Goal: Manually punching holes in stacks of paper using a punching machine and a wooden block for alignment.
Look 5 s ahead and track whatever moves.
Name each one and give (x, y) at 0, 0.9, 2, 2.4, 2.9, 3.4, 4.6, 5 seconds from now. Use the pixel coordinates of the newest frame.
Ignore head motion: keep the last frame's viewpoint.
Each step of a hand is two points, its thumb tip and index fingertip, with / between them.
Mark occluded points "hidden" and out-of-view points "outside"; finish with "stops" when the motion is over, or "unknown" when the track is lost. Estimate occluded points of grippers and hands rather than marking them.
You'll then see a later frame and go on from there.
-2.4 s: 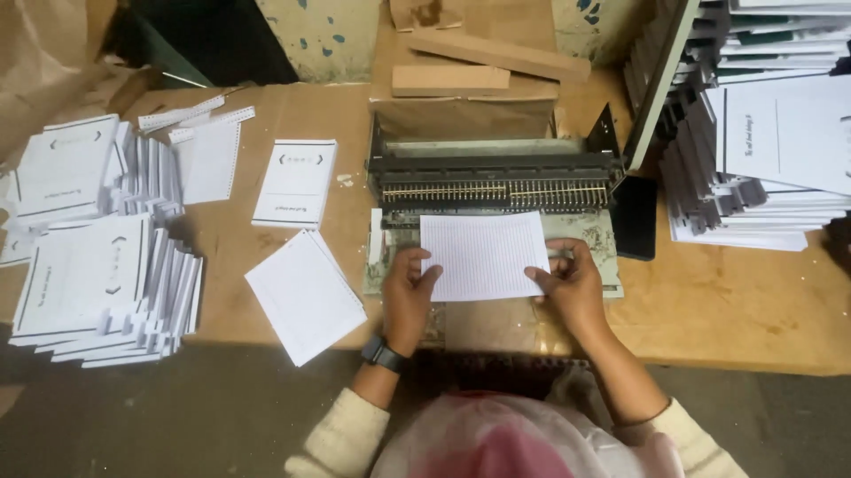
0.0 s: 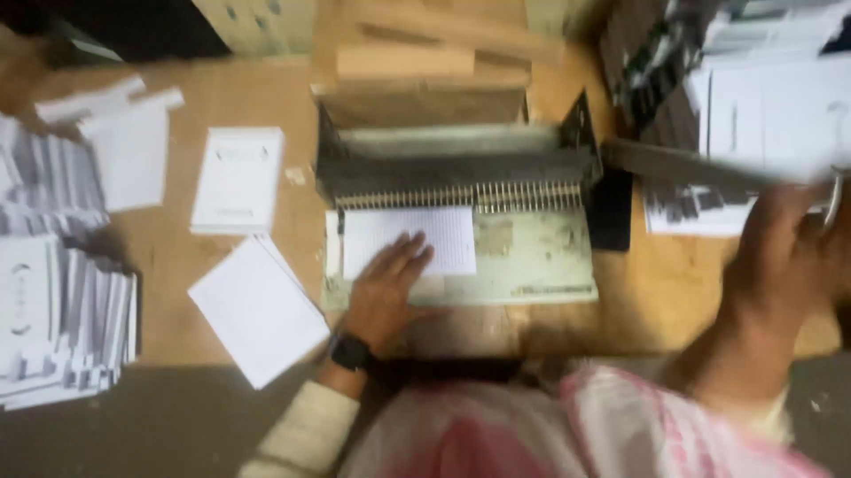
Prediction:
sheaf of lined paper: (410, 242) (409, 249) (404, 250) (404, 250) (404, 250) (404, 250) (400, 247) (243, 298)
short wooden block: (404, 61) (404, 61) (427, 260) (417, 253) (421, 255) (414, 145) (387, 64) (387, 64)
long wooden block: (455, 29) (455, 29) (500, 274) (487, 278) (475, 275) (473, 92) (446, 34) (446, 34)
punching machine lever: (711, 171) (650, 36) (652, 52) stops
left hand: (445, 311)/(429, 251) (441, 310)/(430, 260) (407, 276)/(399, 240) (414, 269)/(404, 236) (414, 268)/(404, 235) (375, 174)/(369, 130) (411, 274)/(415, 250) (220, 337)/(230, 333)
right hand: (758, 231)/(802, 171) outside (565, 340)/(553, 284) (538, 333)/(527, 292) (506, 327)/(507, 285) (544, 162)/(550, 107) (532, 270)/(467, 276) (457, 329)/(427, 325)

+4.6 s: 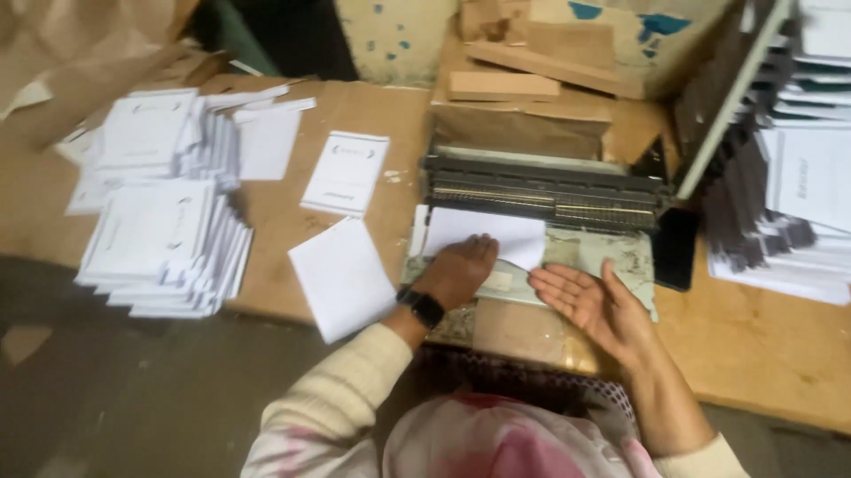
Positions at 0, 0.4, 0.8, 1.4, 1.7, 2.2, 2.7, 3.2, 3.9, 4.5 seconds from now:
sheaf of lined paper: (484, 239) (360, 245) (339, 277) hidden hidden hidden hidden hidden hidden hidden
stack of punched notebook pages: (343, 278) (343, 278) (343, 278) (322, 301) (394, 302) (528, 266) (547, 272) (552, 261) (551, 267) (558, 264)
left hand: (488, 266)/(497, 245) (335, 272)/(342, 272) (310, 297)/(276, 291) (319, 319)/(308, 310) (316, 291)/(303, 279) (461, 263)/(447, 230) (509, 262)/(490, 235) (501, 248)/(488, 233) (501, 262)/(486, 241) (497, 270)/(489, 254)
right hand: (611, 262)/(545, 269) (535, 303)/(503, 304) (436, 334)/(417, 331) (359, 320)/(343, 301) (430, 302)/(437, 289) (578, 288)/(578, 271) (571, 269)/(597, 243) (575, 262)/(600, 250) (568, 276)/(587, 265) (581, 276)/(596, 264)

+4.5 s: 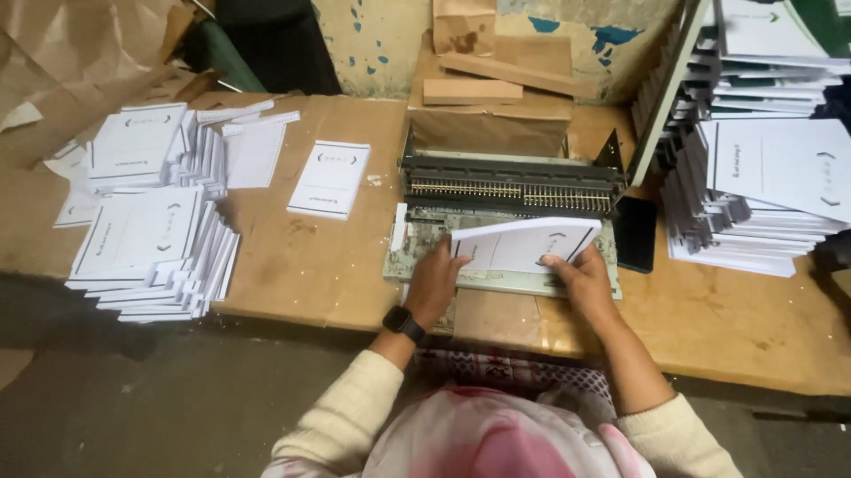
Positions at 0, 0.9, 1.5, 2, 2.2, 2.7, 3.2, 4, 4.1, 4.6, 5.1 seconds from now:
stack of punched notebook pages: (523, 246) outside (517, 176) (321, 241) (299, 185) (328, 176) (334, 187) (332, 170) stops
right hand: (545, 257)/(559, 245) outside (560, 219)/(573, 163) (532, 293)/(539, 267) (556, 323)/(558, 303) (545, 372)/(562, 372) (551, 376)/(559, 359) (523, 320)/(534, 307) (526, 322)/(535, 311) (740, 271)/(736, 263) (744, 197)/(761, 164)

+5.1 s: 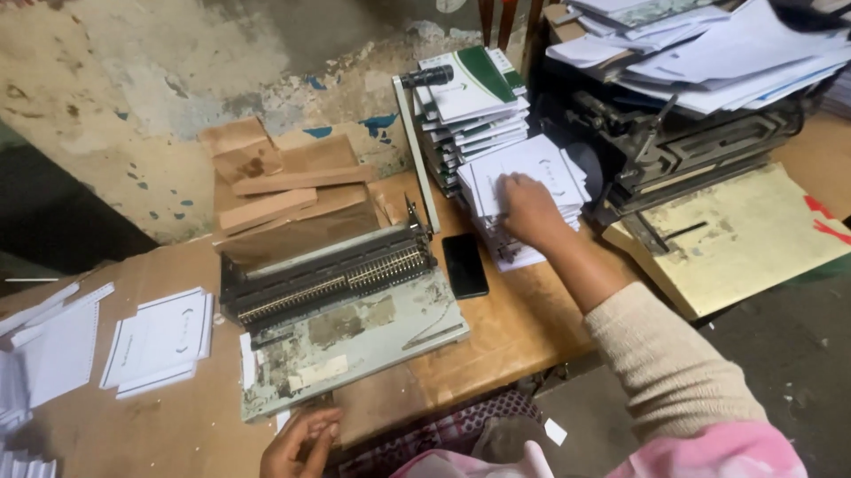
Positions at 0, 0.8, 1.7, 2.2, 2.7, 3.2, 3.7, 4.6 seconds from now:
sheaf of pages with printed cover: (524, 177) (521, 167) (408, 360) (413, 366) (385, 315) (389, 329) (388, 332) (513, 347)
left hand: (334, 425)/(341, 415) (352, 438)/(357, 425) (354, 374)/(353, 364) (366, 388)/(357, 374) (316, 346)/(300, 321) (327, 341)/(316, 337) (330, 345)/(324, 334) (508, 285)/(508, 281)
right hand: (508, 219)/(505, 191) (512, 187)/(514, 184) (389, 412)/(372, 405) (481, 338)/(483, 334) (419, 314)/(422, 298) (408, 316)/(420, 300) (397, 327)/(413, 310) (531, 329)/(536, 308)

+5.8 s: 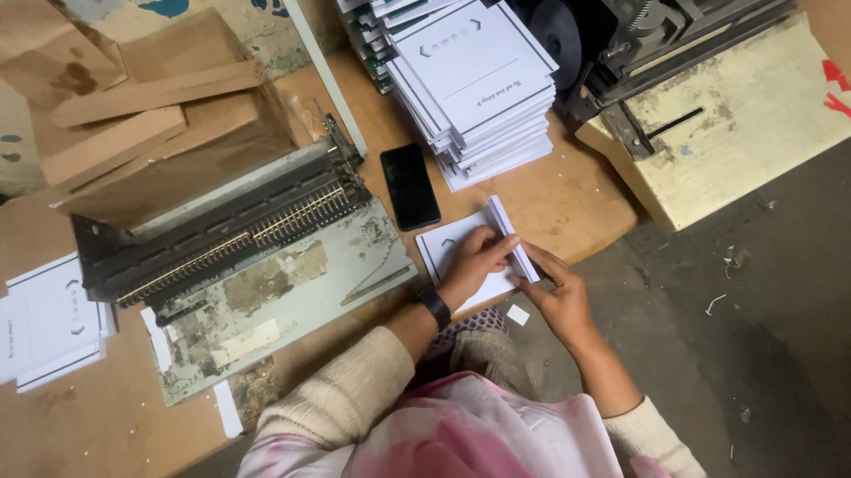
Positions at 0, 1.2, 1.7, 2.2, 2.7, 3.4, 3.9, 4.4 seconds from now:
sheaf of pages with printed cover: (468, 255) (470, 253) (468, 256) (495, 252) (391, 276) (325, 272) (294, 305) (260, 311)
left hand: (519, 236)/(508, 241) (521, 235)/(509, 242) (511, 239)/(502, 245) (494, 261)/(494, 245) (313, 293)/(319, 297) (262, 315)/(277, 318) (227, 344)/(219, 338) (208, 354)/(193, 335)
right hand: (510, 281)/(518, 245) (514, 282)/(526, 246) (512, 283)/(547, 228) (545, 258)/(547, 238) (446, 271)/(450, 255) (362, 267)/(367, 256) (349, 284)/(350, 276) (314, 295)/(317, 270)

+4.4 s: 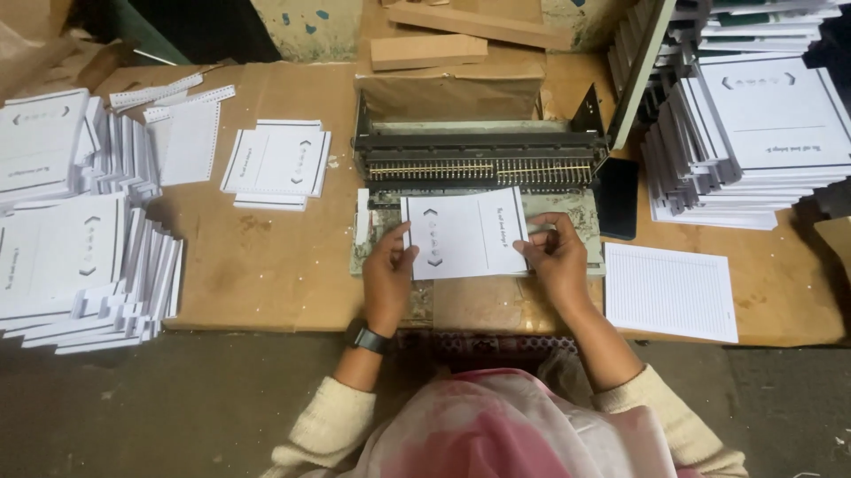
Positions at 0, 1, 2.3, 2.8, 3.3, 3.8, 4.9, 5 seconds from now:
punching machine lever: (644, 73) (644, 73) (658, 32) (631, 227) (683, 40) (656, 42) stops
sheaf of pages with printed cover: (467, 235) (446, 218) (433, 221) stops
left hand: (412, 248)/(406, 227) (410, 231)/(405, 217) (447, 250)/(448, 230) (446, 246)/(448, 227) (421, 251)/(447, 226) (442, 256)/(443, 232) (437, 246)/(440, 224) (425, 253)/(433, 233)
right hand: (515, 245)/(529, 225) (497, 217)/(499, 207) outside (630, 320)/(663, 304) outside (566, 243)/(547, 229) (523, 262)/(493, 230) (536, 267)/(507, 234)

